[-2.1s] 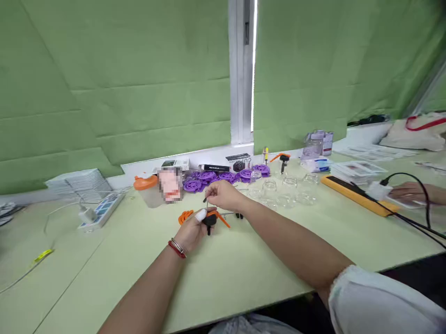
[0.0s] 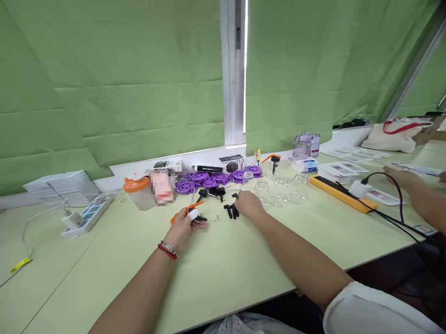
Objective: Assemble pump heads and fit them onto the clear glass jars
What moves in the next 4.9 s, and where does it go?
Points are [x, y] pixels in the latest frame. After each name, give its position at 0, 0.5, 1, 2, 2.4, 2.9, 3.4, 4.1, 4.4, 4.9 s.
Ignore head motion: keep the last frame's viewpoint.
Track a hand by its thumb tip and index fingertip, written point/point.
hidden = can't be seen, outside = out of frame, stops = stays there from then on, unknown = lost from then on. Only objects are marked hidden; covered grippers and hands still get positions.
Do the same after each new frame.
black pump head with orange lever: [196, 216] [197, 219] [195, 214] [193, 215] [193, 215] [194, 209] [201, 204] [202, 208] [203, 208] [202, 212]
thin metal rod: hidden [199, 200] [200, 199] hidden hidden hidden hidden hidden hidden [174, 232]
black plastic tube: [236, 197] [215, 221] [212, 221] [211, 222] [210, 223] [207, 223] [210, 229] stops
left hand: [199, 210]/[198, 210] [200, 210]/[200, 210] [205, 221]/[201, 210] [206, 219]/[200, 213] [206, 221]/[200, 214] [203, 213]/[193, 201] [217, 239]/[199, 193] [215, 235]/[202, 195] stops
right hand: [237, 203]/[237, 203] [217, 223]/[219, 223] [215, 223]/[217, 224] [214, 225]/[215, 225] [214, 225]/[215, 226] [211, 228]/[203, 225] [205, 226]/[202, 224] [207, 222]/[205, 225] [207, 222]/[206, 225] [208, 218]/[204, 220]

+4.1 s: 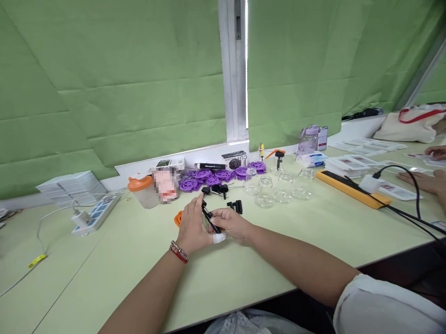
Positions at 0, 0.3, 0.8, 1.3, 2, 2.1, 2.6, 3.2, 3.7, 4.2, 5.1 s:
black pump head with orange lever: [204, 206] [205, 206] [204, 210] [202, 215] [212, 231] [212, 234] [211, 235] [219, 232] stops
thin metal rod: hidden hidden [177, 231] [171, 235] [182, 242] [183, 243] [191, 249] [201, 244] stops
left hand: [218, 233]/[204, 193] [219, 232]/[206, 194] [217, 230]/[205, 195] [214, 236]/[207, 201] [210, 236]/[216, 213] [209, 234]/[218, 216] [211, 223]/[218, 220] [221, 216]/[225, 219] [223, 217]/[226, 219] stops
right hand: [209, 220]/[208, 223] [209, 220]/[208, 223] [210, 216]/[207, 218] [223, 216]/[221, 218] [224, 220]/[223, 221] [225, 221]/[224, 222] [222, 216]/[221, 217] [220, 221]/[219, 218] [220, 228]/[219, 223] [221, 227]/[221, 225] [221, 232]/[222, 225]

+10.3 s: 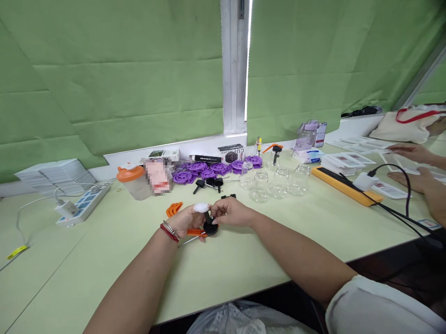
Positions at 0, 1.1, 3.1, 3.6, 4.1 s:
black pump head with orange lever: [210, 227] [211, 227] hidden [138, 219] [134, 217]
thin metal rod: [190, 240] [189, 240] hidden hidden [150, 202]
black plastic tube: [206, 216] [206, 216] hidden [148, 228] [146, 226]
right hand: [214, 225]/[214, 219] [213, 224]/[214, 218] [218, 201]/[217, 199] [218, 202]/[216, 200] [229, 192]/[229, 192]

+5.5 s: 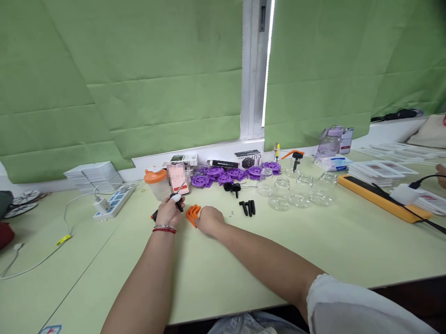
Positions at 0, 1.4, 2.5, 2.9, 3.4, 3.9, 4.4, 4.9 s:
black pump head: [178, 202] [224, 209] [203, 202] [204, 204] [221, 208] [221, 208] [218, 208] [225, 216]
orange plastic lever: [197, 214] [232, 207] [212, 197] [213, 198] [230, 206] [231, 205] [216, 202] hidden
left hand: [181, 197]/[176, 194] [224, 201]/[223, 198] [200, 194]/[202, 192] [202, 195]/[205, 193] [218, 201]/[222, 196] [219, 200]/[223, 198] [214, 196]/[218, 196] [230, 215]/[228, 211]
right hand: [197, 222]/[200, 221] [233, 204]/[233, 211] [209, 236]/[209, 238] [208, 240]/[209, 243] [222, 187]/[220, 187] [218, 192]/[216, 191] [219, 215]/[213, 206] [224, 215]/[216, 217]

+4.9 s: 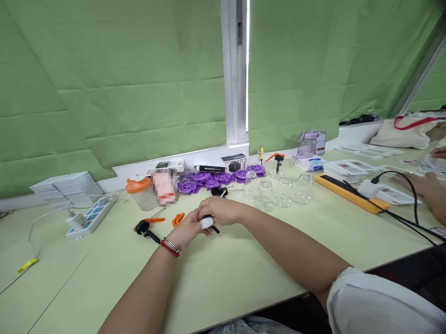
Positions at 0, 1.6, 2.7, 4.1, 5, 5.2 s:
black pump head: [210, 223] [203, 215] [201, 213] [211, 206] [203, 204] [188, 201]
orange plastic lever: hidden [206, 201] [206, 200] hidden [202, 195] [181, 211]
black plastic tube: hidden [223, 218] [218, 218] [223, 229] [212, 222] [194, 212]
left hand: [216, 221]/[215, 217] [206, 208]/[205, 210] [213, 219]/[207, 210] [227, 240]/[212, 192] [216, 230]/[204, 191] [201, 219]/[187, 186]
right hand: [211, 221]/[203, 224] [227, 220]/[228, 222] [225, 221]/[218, 220] [217, 221]/[213, 224] [219, 214]/[215, 211] [229, 207]/[226, 205]

